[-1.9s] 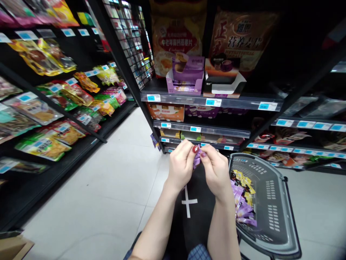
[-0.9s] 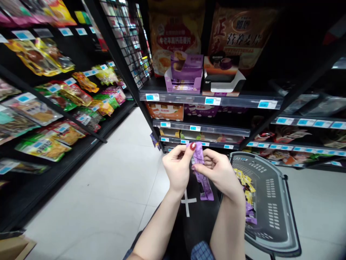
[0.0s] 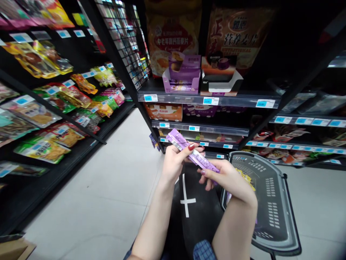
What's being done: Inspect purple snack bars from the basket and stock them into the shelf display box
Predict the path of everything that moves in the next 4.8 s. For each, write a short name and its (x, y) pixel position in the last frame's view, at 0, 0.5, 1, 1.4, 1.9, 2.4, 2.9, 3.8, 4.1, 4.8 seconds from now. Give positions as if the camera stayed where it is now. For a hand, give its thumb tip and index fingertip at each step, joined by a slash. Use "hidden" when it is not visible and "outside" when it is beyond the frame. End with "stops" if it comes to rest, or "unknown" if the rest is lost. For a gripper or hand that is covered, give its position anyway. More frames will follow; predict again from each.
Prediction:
purple snack bar: (193, 155) (211, 147) (221, 149) (204, 147) (195, 148) (197, 145) (209, 145) (211, 145) (211, 145) (216, 149)
left hand: (192, 143)/(195, 142) (193, 141)/(199, 137) (201, 147)/(210, 143) (193, 142)/(197, 141) unknown
right hand: (201, 169)/(201, 171) (232, 143)/(233, 144) (233, 146)/(231, 142) (229, 145)/(227, 150) (217, 153)/(213, 156) (224, 152)/(219, 153) (240, 150)/(234, 153) (240, 149)/(236, 146) (240, 149)/(237, 145) (253, 151)/(251, 148)

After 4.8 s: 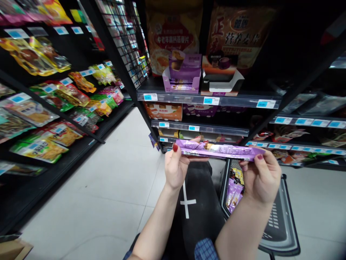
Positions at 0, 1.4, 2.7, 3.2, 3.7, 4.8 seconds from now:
left hand: (178, 142)/(192, 140) (204, 162)/(221, 162) (179, 140)/(192, 139) (177, 139)/(192, 135) (175, 137)/(190, 137) (170, 136)/(185, 140)
right hand: (256, 153)/(254, 149) (247, 148)/(245, 148) (255, 153)/(253, 147) (257, 154)/(253, 144) (251, 161)/(251, 147) (238, 159)/(241, 152)

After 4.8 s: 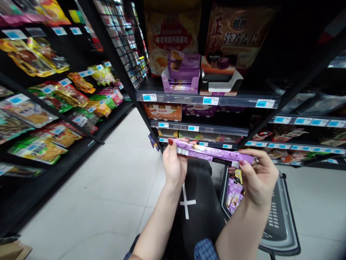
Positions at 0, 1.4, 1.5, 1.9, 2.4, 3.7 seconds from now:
purple snack bar: (212, 152) (218, 179) (217, 180) (216, 179) (222, 170) (228, 160)
left hand: (169, 137)/(184, 141) (225, 189)/(224, 190) (225, 190)/(224, 190) (229, 176)/(226, 180) (224, 187)/(225, 187) (227, 176)/(223, 177)
right hand: (238, 159)/(241, 152) (230, 148)/(231, 150) (229, 149)/(231, 151) (223, 149)/(224, 151) (234, 147)/(233, 148) (231, 145)/(228, 142)

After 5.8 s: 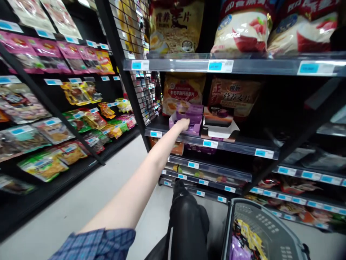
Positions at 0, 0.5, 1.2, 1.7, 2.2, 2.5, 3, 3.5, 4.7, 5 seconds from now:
purple snack bar: hidden hidden (209, 197) (192, 234) (193, 224) (191, 228) (189, 228) (190, 228) (195, 229) (195, 229)
left hand: (193, 124)/(191, 120) (190, 123)/(189, 119) (190, 200)/(195, 199) (165, 227)/(161, 205) (169, 211)/(166, 197) (168, 214)/(166, 202) (167, 212)/(165, 203) (169, 213)/(166, 205) (175, 214)/(171, 207) (174, 215)/(171, 207)

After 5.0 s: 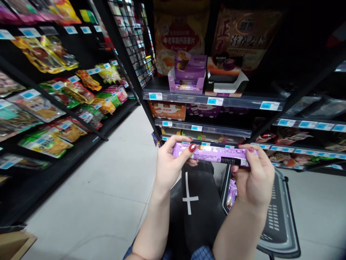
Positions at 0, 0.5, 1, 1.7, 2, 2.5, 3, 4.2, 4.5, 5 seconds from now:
purple snack bar: (215, 154) (215, 154) (219, 151) (220, 152) (216, 153) (216, 150) (217, 164) (218, 165) (218, 169) (237, 162)
left hand: (196, 144)/(190, 142) (195, 144)/(190, 142) (198, 153)/(193, 134) (197, 149)/(191, 143) (197, 152)/(189, 144) (194, 146)/(188, 145) (221, 167)/(225, 172) (227, 160)/(227, 171) (228, 178)/(228, 175) (230, 190)/(226, 178)
right hand: (247, 147)/(241, 148) (247, 147)/(242, 148) (251, 149)/(247, 148) (248, 154)/(244, 149) (240, 156)/(240, 147) (244, 153)/(242, 148) (236, 150)/(228, 149) (228, 146)/(231, 154) (233, 145)/(237, 158) (265, 147)/(249, 143)

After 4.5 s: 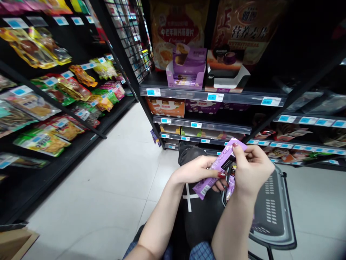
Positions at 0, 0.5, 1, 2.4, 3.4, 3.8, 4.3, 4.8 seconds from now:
purple snack bar: (219, 168) (239, 160) (230, 159) (228, 146) (226, 140) (226, 147) (240, 142) (231, 148)
left hand: (229, 176)/(229, 173) (232, 189)/(227, 176) (226, 180)/(225, 178) (228, 166)/(225, 164) (228, 165)/(221, 160) (222, 172)/(221, 175) (217, 159)/(215, 147) (207, 151)/(202, 136)
right hand: (234, 143)/(238, 155) (269, 144)/(251, 141) (240, 142)/(236, 137) (228, 148)/(229, 146) (232, 144)/(233, 144) (233, 148)/(231, 147) (250, 143)/(251, 146) (249, 145)/(254, 142)

